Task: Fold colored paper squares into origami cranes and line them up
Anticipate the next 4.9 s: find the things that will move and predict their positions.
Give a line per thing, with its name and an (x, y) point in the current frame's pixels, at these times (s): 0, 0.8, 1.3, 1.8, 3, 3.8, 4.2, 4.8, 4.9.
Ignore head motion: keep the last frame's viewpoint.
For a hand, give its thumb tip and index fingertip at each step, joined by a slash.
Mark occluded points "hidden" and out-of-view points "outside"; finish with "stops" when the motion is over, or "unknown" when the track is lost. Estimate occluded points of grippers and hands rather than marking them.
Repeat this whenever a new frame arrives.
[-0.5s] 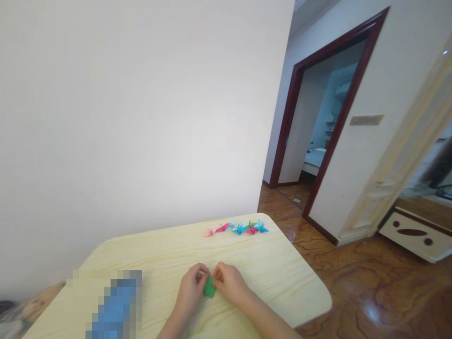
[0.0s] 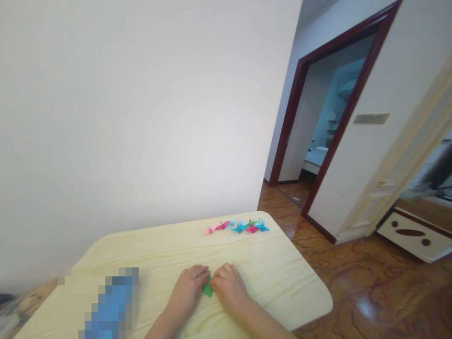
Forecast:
left hand: (207, 281)/(214, 276) (203, 292)/(212, 274) (204, 289)/(206, 282) (208, 293)/(207, 283) (204, 303)/(214, 292) (209, 284)/(210, 285) (210, 296)/(216, 293) (207, 286)/(209, 291) (207, 284)/(209, 293)
right hand: (212, 288)/(211, 290) (209, 331)/(205, 294) (216, 294)/(209, 290) (217, 288)/(214, 279) (218, 299)/(209, 295) (216, 281)/(213, 274) (218, 290)/(215, 289) (217, 285)/(215, 284) (218, 283)/(216, 284)

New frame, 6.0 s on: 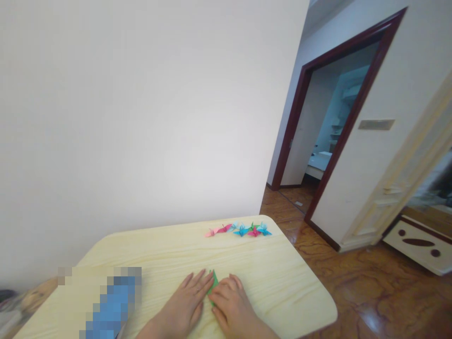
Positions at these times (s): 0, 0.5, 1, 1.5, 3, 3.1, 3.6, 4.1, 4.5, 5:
left hand: (200, 302)/(217, 281) (203, 302)/(217, 281) (208, 311)/(214, 292) (213, 292)/(216, 294) (211, 288)/(212, 294) (212, 288)/(211, 293) (210, 289)/(209, 285) (208, 287)/(212, 283) (211, 296)/(220, 291) (209, 290)/(211, 293)
right hand: (215, 308)/(208, 302) (231, 309)/(218, 298) (225, 299)/(222, 293) (221, 295)/(220, 291) (221, 287)/(223, 290) (221, 287)/(223, 290) (222, 288)/(225, 283) (224, 290)/(219, 283) (225, 298)/(219, 296) (213, 297)/(212, 296)

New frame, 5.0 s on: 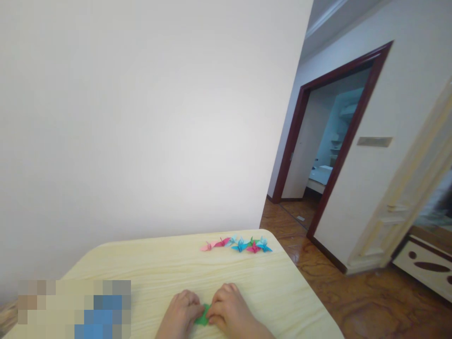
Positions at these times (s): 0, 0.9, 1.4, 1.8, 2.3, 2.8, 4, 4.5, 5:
green origami paper: (203, 315) (205, 314) (205, 312) (208, 313) (206, 312) (202, 309) (212, 307) (211, 304) (209, 303)
left hand: (203, 314)/(205, 319) (202, 319)/(205, 319) (201, 316)/(205, 319) (192, 325)/(205, 319) (196, 323)/(204, 314) (198, 316)/(202, 312) (205, 316)/(208, 318) (205, 312)/(207, 316) (204, 306)/(206, 311)
right hand: (207, 323)/(206, 321) (211, 313)/(210, 315) (213, 312)/(211, 313) (217, 310)/(215, 303) (217, 315)/(209, 304) (207, 312)/(203, 307) (219, 312)/(216, 311) (216, 307)/(215, 308) (218, 302)/(217, 306)

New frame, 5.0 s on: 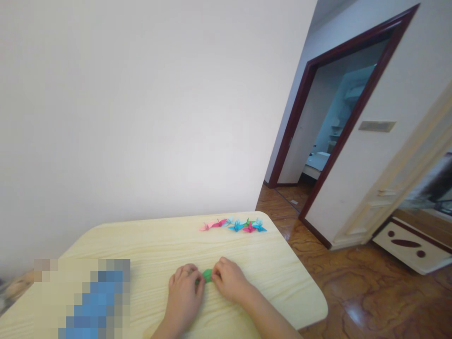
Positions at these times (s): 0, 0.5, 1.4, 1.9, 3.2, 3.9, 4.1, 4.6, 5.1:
green origami paper: (207, 275) (207, 274) (210, 279) (205, 287) (202, 282) (206, 278) (207, 280) (205, 285) (202, 285)
left hand: (202, 278)/(204, 282) (204, 279)/(204, 283) (198, 280)/(205, 282) (200, 293)/(211, 288) (199, 284)/(203, 285) (197, 290)/(206, 285) (188, 299)/(206, 286) (199, 284)/(203, 280) (201, 287)/(200, 283)
right hand: (215, 274)/(214, 278) (214, 277)/(214, 273) (214, 289)/(211, 279) (215, 286)/(208, 283) (206, 280)/(205, 281) (207, 284)/(209, 273) (212, 281)/(212, 272) (217, 281)/(211, 272) (215, 294)/(212, 297)

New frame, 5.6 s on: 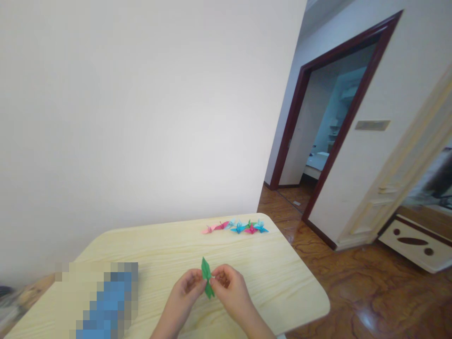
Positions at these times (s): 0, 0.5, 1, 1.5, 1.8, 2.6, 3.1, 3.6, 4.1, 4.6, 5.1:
green origami paper: (207, 277) (206, 274) (206, 269) (207, 270) (209, 272) (210, 275) (209, 273) (209, 274) (210, 276) (211, 282) (210, 287)
left hand: (210, 279)/(206, 281) (209, 279)/(207, 277) (208, 281)/(207, 276) (206, 281)/(206, 275) (206, 285)/(207, 278) (206, 288)/(208, 281) (205, 283)/(202, 285) (206, 284)/(204, 285) (205, 284)/(206, 283) (207, 291)/(209, 292) (206, 286)/(209, 284)
right hand: (212, 280)/(211, 277) (211, 277)/(212, 278) (215, 278)/(211, 277) (212, 282)/(207, 279) (214, 284)/(209, 281) (215, 285)/(211, 283) (215, 281)/(211, 280) (216, 281)/(211, 280) (216, 283)/(210, 285) (218, 287)/(213, 290) (219, 286)/(215, 290)

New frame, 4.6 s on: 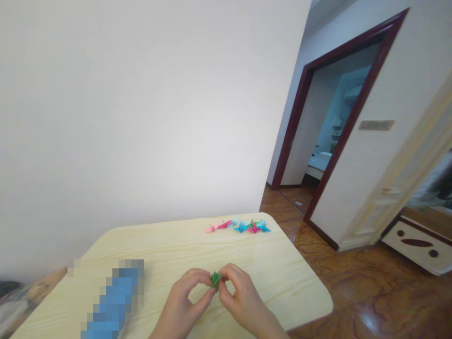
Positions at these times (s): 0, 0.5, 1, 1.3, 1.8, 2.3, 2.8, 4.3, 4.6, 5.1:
left hand: (212, 288)/(214, 289) (211, 283)/(214, 281) (213, 286)/(215, 284) (212, 282)/(210, 273) (213, 279)/(209, 276) (207, 284)/(209, 279) (206, 285)/(208, 281) (213, 287)/(218, 283) (209, 280)/(214, 279) (209, 275)/(210, 285)
right hand: (223, 284)/(217, 287) (223, 284)/(220, 287) (221, 283)/(218, 282) (219, 281)/(215, 281) (215, 280)/(218, 272) (216, 284)/(217, 274) (216, 285)/(214, 278) (215, 286)/(213, 282) (215, 276)/(212, 277) (218, 274)/(214, 267)

